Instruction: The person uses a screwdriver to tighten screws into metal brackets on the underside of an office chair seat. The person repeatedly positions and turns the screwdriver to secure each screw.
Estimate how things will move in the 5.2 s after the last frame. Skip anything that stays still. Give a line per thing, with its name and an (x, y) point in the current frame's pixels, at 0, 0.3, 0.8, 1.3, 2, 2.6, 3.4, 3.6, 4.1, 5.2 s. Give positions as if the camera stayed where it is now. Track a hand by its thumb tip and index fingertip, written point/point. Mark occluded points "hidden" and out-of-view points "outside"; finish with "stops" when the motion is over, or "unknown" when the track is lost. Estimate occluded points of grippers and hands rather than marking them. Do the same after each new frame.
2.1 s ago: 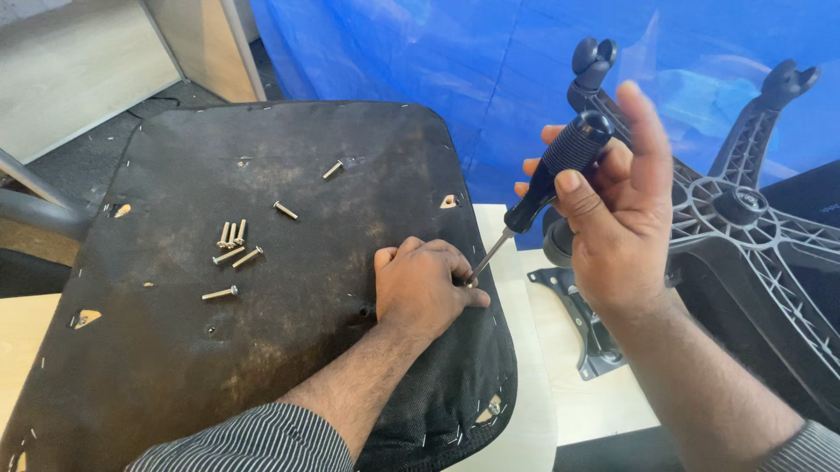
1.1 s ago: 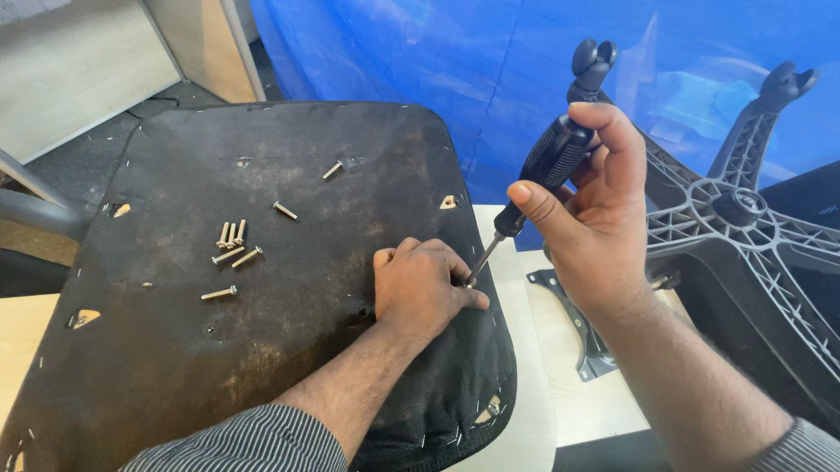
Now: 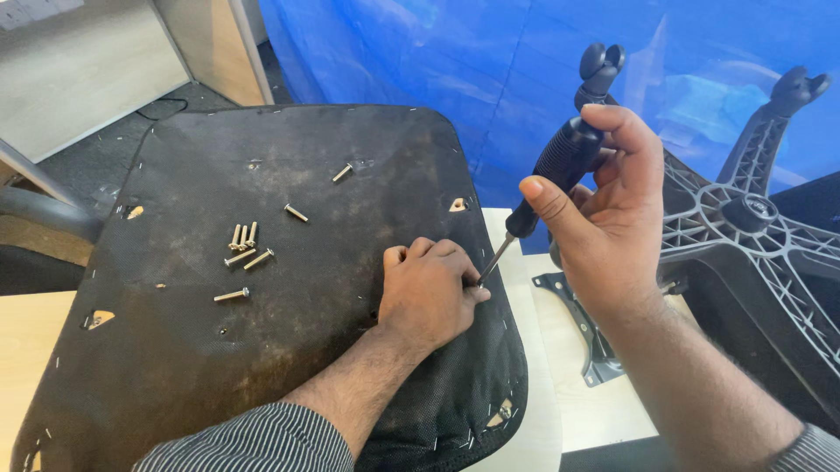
right hand: (525, 187)/(590, 119) (549, 172)/(590, 96) (533, 182)/(592, 107) (552, 186)/(606, 109) (533, 189)/(590, 106) (565, 168)/(582, 99) (556, 175)/(588, 100) (541, 184)/(599, 111) (520, 186)/(583, 98) (519, 179)/(567, 93)

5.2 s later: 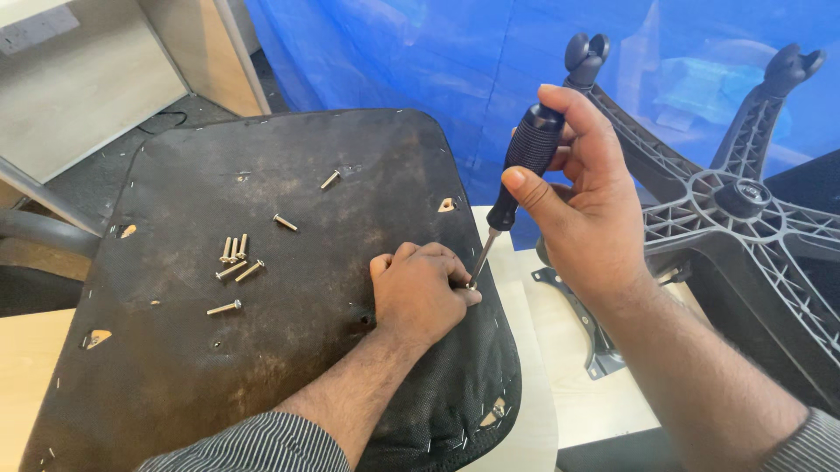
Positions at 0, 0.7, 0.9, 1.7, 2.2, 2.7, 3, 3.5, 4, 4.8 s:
black-handled screwdriver: (514, 187) (505, 194) (512, 193) (522, 201) (515, 201) (522, 205) (515, 196) (525, 186) (526, 194) (519, 193)
right hand: (501, 179)/(545, 90) (515, 173)/(531, 107) (487, 183)/(541, 102) (504, 200)/(563, 122) (522, 191)/(552, 116) (509, 210)/(564, 131) (501, 200)/(550, 113) (511, 172)/(562, 99) (555, 172)/(578, 103) (538, 182)/(569, 99)

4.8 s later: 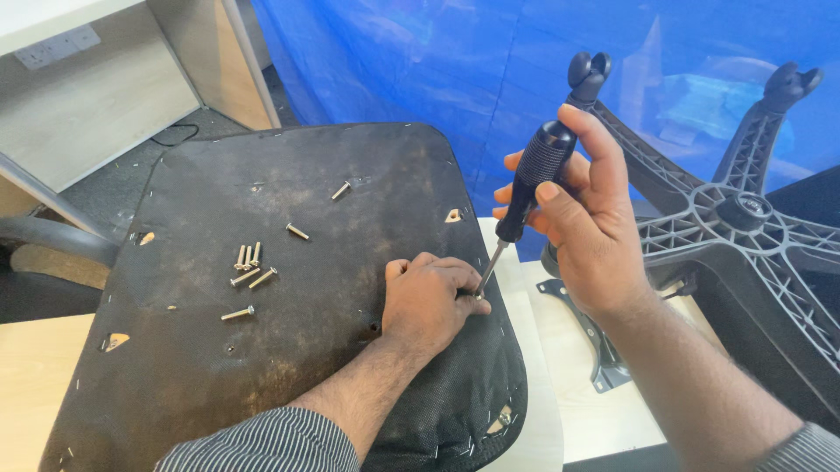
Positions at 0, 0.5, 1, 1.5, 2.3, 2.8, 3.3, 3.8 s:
right hand: (542, 191)/(572, 111) (540, 198)/(579, 110) (540, 189)/(578, 114) (530, 194)/(593, 120) (546, 193)/(578, 116) (536, 185)/(561, 120) (507, 192)/(535, 119) (503, 195)/(542, 122)

